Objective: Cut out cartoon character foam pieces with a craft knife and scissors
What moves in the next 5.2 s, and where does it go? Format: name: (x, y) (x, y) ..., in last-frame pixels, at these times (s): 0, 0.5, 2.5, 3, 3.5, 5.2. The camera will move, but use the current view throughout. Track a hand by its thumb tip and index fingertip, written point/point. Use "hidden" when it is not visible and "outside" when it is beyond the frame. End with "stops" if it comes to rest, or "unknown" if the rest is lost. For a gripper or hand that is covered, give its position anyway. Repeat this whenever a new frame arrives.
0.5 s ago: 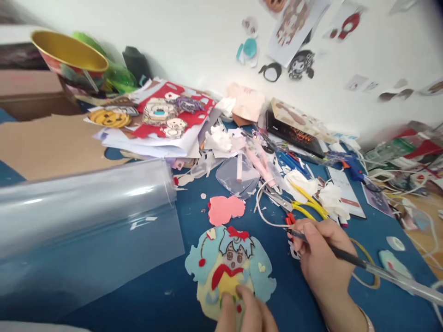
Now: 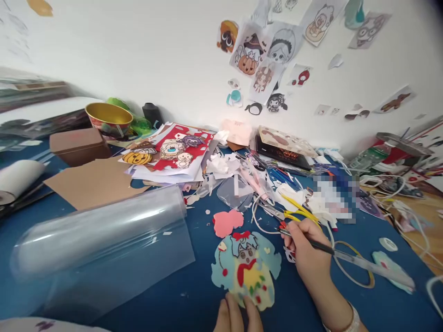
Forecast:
black pen with clear barrel: (343, 255) (327, 259) (282, 261) stops
blue-haired cartoon girl foam cutout: hidden (251, 261) hidden (256, 279) stops
right hand: (289, 220)/(293, 243) (275, 225)/(279, 229) (253, 247)/(259, 264) (256, 252)/(257, 267) (256, 252)/(258, 267) (255, 249)/(259, 264)

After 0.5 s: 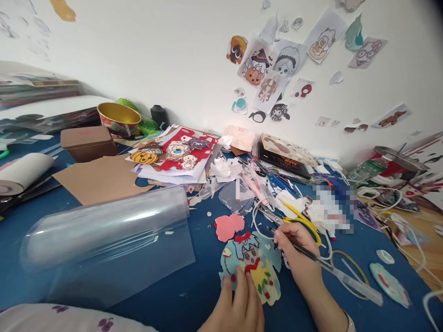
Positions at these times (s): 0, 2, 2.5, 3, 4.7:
black pen with clear barrel: (325, 267) (281, 265) stops
blue-haired cartoon girl foam cutout: (251, 266) hidden (254, 284) stops
right hand: (276, 231)/(279, 235) (253, 251)/(259, 268) (256, 256)/(257, 270) (255, 256)/(257, 271) (255, 253)/(259, 268)

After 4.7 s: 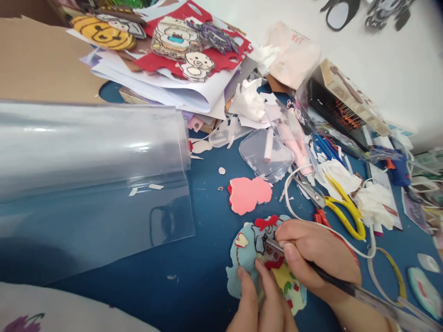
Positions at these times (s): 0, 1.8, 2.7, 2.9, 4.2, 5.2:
black pen with clear barrel: (348, 289) (399, 277) (371, 270) (374, 271) (371, 269) (372, 283)
blue-haired cartoon girl foam cutout: (267, 266) (252, 263) (247, 268) stops
left hand: (284, 301)/(273, 285) (283, 311)/(279, 285) (282, 312)/(281, 286) (281, 311)/(280, 286) (281, 314)/(276, 291) (280, 323)/(278, 285)
right hand: (286, 242)/(295, 269) (289, 237)/(304, 247) (283, 225)/(302, 258) (283, 224)/(302, 256) (285, 225)/(302, 254) (281, 234)/(295, 269)

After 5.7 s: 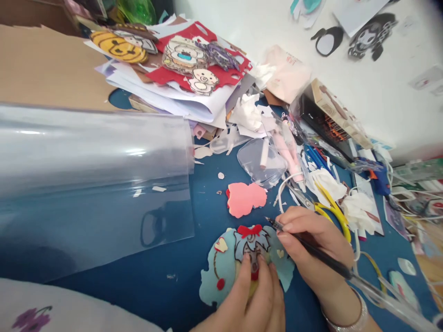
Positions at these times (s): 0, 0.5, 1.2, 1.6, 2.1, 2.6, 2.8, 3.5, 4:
black pen with clear barrel: (348, 274) (339, 282) (334, 281) (331, 282) (332, 281) (331, 280) stops
right hand: (280, 233)/(287, 233) (277, 237)/(282, 265) (277, 236)/(282, 263) (273, 238)/(273, 261) (275, 236)/(280, 263) (273, 237)/(273, 262) (273, 238)/(274, 264) (273, 238)/(274, 261) (276, 239)/(283, 263)

